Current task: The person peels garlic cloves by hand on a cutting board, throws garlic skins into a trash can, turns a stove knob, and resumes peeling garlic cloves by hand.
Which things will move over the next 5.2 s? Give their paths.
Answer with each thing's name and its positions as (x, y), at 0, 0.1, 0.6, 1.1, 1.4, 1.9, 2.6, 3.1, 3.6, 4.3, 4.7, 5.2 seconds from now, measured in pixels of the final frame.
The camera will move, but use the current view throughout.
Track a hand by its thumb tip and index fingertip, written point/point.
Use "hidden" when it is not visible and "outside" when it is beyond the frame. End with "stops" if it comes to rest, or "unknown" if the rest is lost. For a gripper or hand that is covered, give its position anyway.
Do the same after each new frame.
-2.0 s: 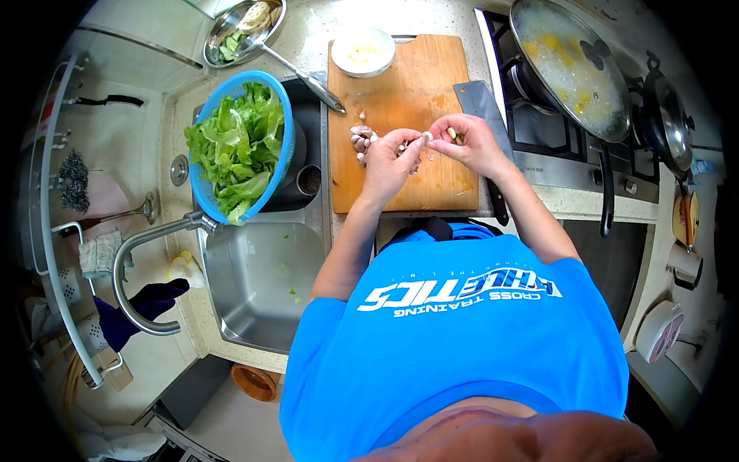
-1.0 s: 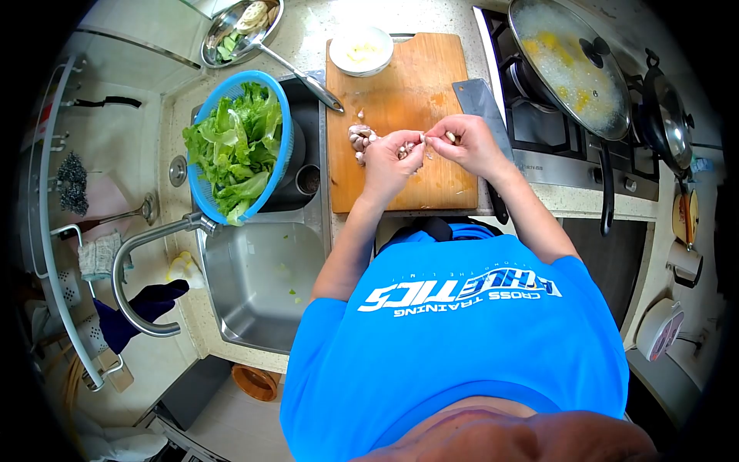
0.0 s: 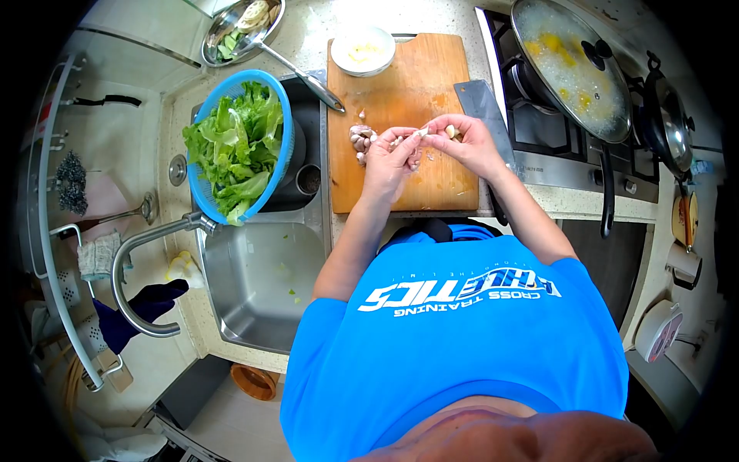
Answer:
garlic clove: (423, 133) (424, 133) (433, 138) (420, 140) (425, 141) (414, 136) (427, 141) (431, 148) (435, 147) (429, 146) (446, 137) (427, 144)
handful of peeled garlic cloves: (453, 133) (453, 132) hidden hidden hidden (448, 133) (451, 132) hidden hidden hidden (453, 149) (444, 145)
handful of papery garlic skins: (397, 142) (399, 142) (410, 153) (412, 155) (400, 148) (396, 144) (407, 154) (415, 157) (419, 156) (411, 153) stops
left hand: (413, 136)/(416, 131) (414, 138)/(417, 132) (426, 147)/(429, 142) (421, 143)/(419, 142) (418, 140)/(419, 137) (411, 140)/(416, 133) (424, 145)/(427, 140) (430, 151)/(434, 147) (434, 147)/(436, 144) (424, 144)/(424, 144) (411, 133)/(415, 136) (426, 148)/(425, 140)
right hand: (429, 135)/(428, 136) (429, 135)/(427, 134) (439, 134)/(436, 142) (429, 138)/(423, 144) (431, 133)/(427, 143) (425, 133)/(424, 131) (428, 129)/(432, 138) (428, 134)/(434, 152) (432, 125)/(438, 145) (440, 138)/(429, 143) (449, 132)/(433, 137) (435, 143)/(426, 148)

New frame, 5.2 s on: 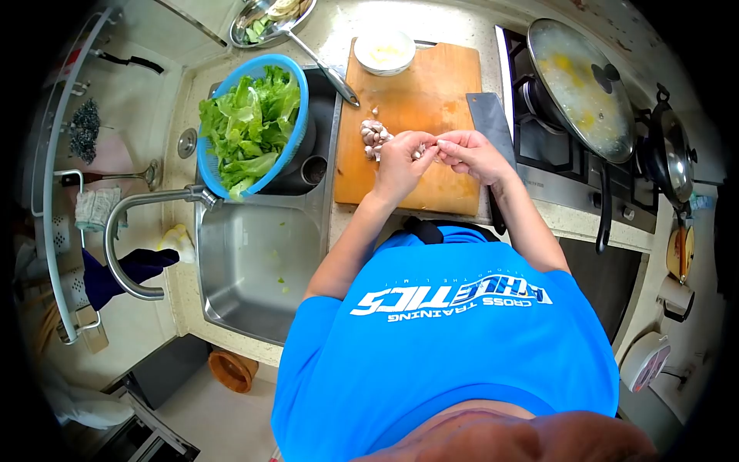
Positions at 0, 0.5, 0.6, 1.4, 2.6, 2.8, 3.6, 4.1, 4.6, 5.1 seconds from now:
garlic clove: (435, 143) (429, 135) (429, 136) (420, 134) (419, 136) (416, 132) (415, 129) (416, 137) stops
handful of papery garlic skins: (418, 151) (406, 145) (404, 144) (395, 142) (399, 141) (397, 137) (390, 144) stops
left hand: (433, 146)/(433, 138) (427, 137)/(425, 137) (425, 138)/(424, 139) (415, 134)/(413, 134) (418, 135)/(427, 130) (413, 131)/(421, 127) (406, 133)/(409, 124) (409, 140)/(413, 136) (408, 143)/(410, 140) (404, 137)/(405, 132)
right hand: (443, 143)/(433, 147) (429, 142)/(425, 134) (428, 142)/(423, 135) (426, 132)/(419, 140) (426, 133)/(423, 149) (421, 129)/(418, 146) (418, 135)/(413, 144) (418, 145)/(427, 144) (418, 143)/(423, 146) (424, 134)/(419, 146)

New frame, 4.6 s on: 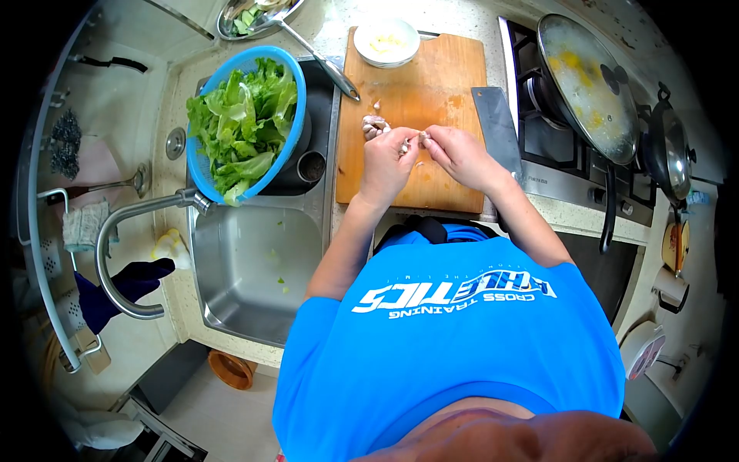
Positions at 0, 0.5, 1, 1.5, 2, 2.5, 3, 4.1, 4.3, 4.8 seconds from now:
garlic clove: (424, 136) (427, 138) (426, 134) (426, 135) (422, 136) (423, 137) (420, 134) (430, 139) (440, 126) (459, 122)
right hand: (426, 142)/(431, 144) (432, 132)/(427, 145) (436, 133)/(426, 144) (428, 142)/(424, 144) (429, 140)/(422, 135) (431, 136)/(425, 138) (429, 135)/(427, 138) (431, 146)/(427, 144) (444, 130)/(437, 132) (460, 122)/(449, 126)

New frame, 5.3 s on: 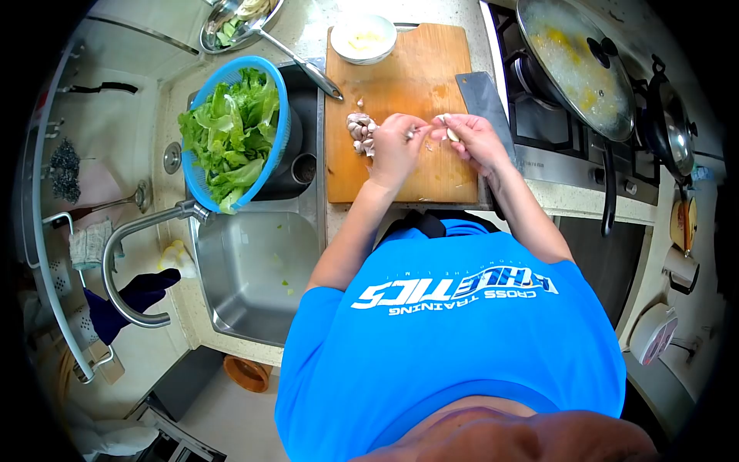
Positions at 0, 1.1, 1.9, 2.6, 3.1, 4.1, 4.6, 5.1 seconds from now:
handful of peeled garlic cloves: (451, 135) (438, 88) (363, 41) (363, 41) (363, 41) hidden hidden hidden
handful of papery garlic skins: (410, 135) (415, 152) (332, 142) (379, 160) (373, 250) (428, 435) (407, 453) (383, 448)
left hand: (426, 131)/(422, 127) (423, 149)/(417, 147) (348, 134)/(351, 132) (385, 143)/(387, 139) (364, 236)/(369, 232) (418, 438)/(416, 435) (400, 456)/(399, 454) (383, 448)/(383, 449)
right hand: (445, 119)/(433, 127) (440, 67)/(418, 69) (402, 61)/(382, 62) (413, 155)/(397, 130) (443, 203)/(420, 203) (416, 380)/(414, 381) (392, 411)/(392, 409) (327, 408)/(328, 407)

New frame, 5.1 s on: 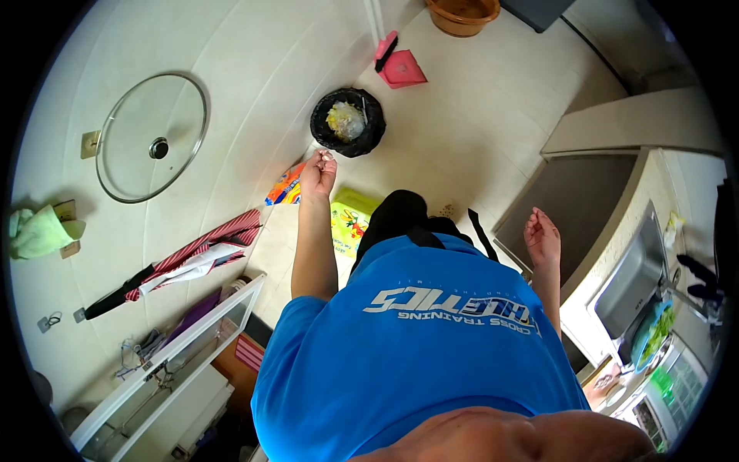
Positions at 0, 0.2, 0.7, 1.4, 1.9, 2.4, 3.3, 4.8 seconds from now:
handful of papery garlic skins: (326, 157) (326, 143) (331, 126) (331, 127) (344, 119) stops
left hand: (317, 150)/(319, 151) (319, 128)/(322, 129) (317, 103)/(321, 108) (316, 112)/(325, 105) (322, 115)/(331, 113) (308, 99)/(329, 99) (336, 112)/(336, 106) (331, 105)/(323, 95)
right hand: (541, 213)/(535, 209) (539, 200)/(532, 197) (439, 151)/(436, 155) (322, 109)/(323, 107) (322, 107)/(323, 107) (335, 117)/(336, 116) (329, 95)/(327, 95) (348, 107)/(348, 97)

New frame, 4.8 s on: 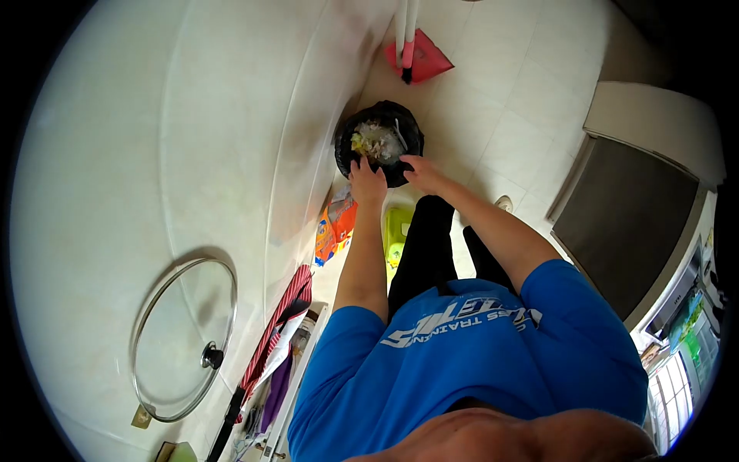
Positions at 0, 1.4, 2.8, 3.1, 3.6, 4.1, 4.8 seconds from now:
steel cleaver with black handle: hidden (611, 408) (621, 382) (622, 386) (631, 380) stops
left hand: (376, 166)/(359, 152) (593, 349)/(596, 340) (646, 373)/(645, 373) (637, 378)/(637, 376) (631, 376)/(632, 376) (630, 378)/(630, 379) (628, 380)/(628, 382)
right hand: (406, 170)/(399, 153) (560, 389)/(559, 387) (608, 389)/(605, 391) (614, 390)/(609, 391) (625, 386)/(621, 387) (586, 410)/(584, 409) (566, 420)/(560, 423)

